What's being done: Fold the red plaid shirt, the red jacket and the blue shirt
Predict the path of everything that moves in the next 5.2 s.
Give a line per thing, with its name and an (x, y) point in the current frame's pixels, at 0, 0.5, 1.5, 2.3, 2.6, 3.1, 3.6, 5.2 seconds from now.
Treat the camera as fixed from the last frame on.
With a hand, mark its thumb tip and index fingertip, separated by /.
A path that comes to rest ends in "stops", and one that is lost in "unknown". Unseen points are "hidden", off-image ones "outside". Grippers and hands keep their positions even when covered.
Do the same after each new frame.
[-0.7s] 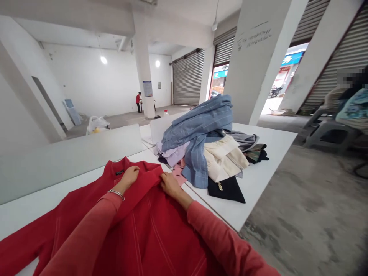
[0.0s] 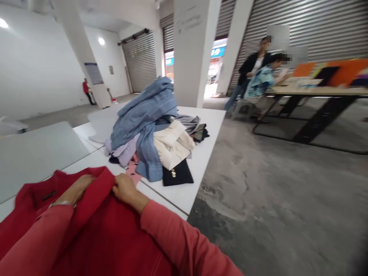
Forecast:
red jacket: (92, 234) (84, 270) outside outside outside outside outside outside
right hand: (114, 187)/(115, 184) (124, 188)/(120, 186) (113, 197)/(118, 192) outside/(42, 256) outside outside outside (106, 189)/(105, 183)

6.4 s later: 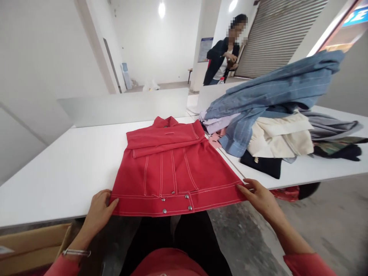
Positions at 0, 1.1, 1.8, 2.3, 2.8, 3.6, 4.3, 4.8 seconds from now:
red jacket: (170, 167) (163, 158) (164, 164) (165, 160) (164, 157) (164, 153) (147, 154) (142, 154)
left hand: (118, 198)/(113, 197) (98, 145)/(105, 145) (147, 156)/(147, 150) (142, 157)/(141, 150) (121, 163)/(117, 157) (159, 180)/(159, 165) unknown
right hand: (236, 187)/(241, 182) (230, 121)/(229, 125) (187, 146)/(186, 138) (191, 145)/(193, 139) unknown

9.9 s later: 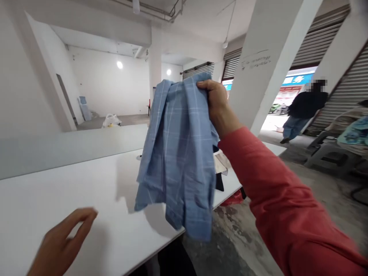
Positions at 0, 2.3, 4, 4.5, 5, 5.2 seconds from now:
blue checked shirt: hidden outside hidden hidden (224, 206) (223, 213)
left hand: (92, 218)/(94, 214) (247, 200)/(232, 192) unknown

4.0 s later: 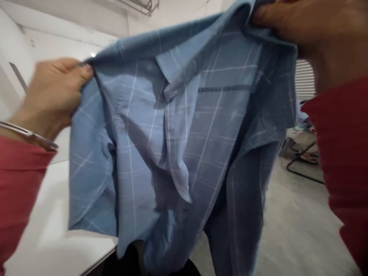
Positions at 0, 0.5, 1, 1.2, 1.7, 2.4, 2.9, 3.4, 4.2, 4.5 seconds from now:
blue checked shirt: hidden hidden (174, 178) (179, 188) (186, 192) (194, 191) (199, 185) (200, 187) (198, 208) (198, 208)

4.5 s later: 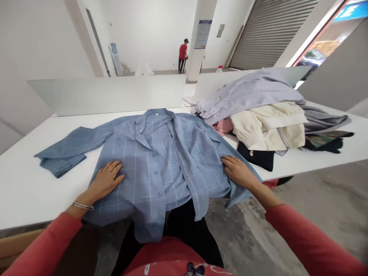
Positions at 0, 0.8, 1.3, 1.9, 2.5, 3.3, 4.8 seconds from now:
blue checked shirt: (161, 165) (161, 165) (154, 162) (155, 158) (156, 153) (155, 151) (163, 162)
left hand: (123, 177)/(121, 167) (108, 156)/(107, 149) (128, 132)/(125, 130) (127, 129)/(125, 127) (128, 116)/(128, 118) unknown
right hand: (224, 166)/(219, 160) (199, 148)/(200, 143) (139, 119)/(140, 117) (148, 112)/(152, 114) (150, 114)/(151, 114) (148, 115)/(148, 115) (227, 162)/(226, 158)

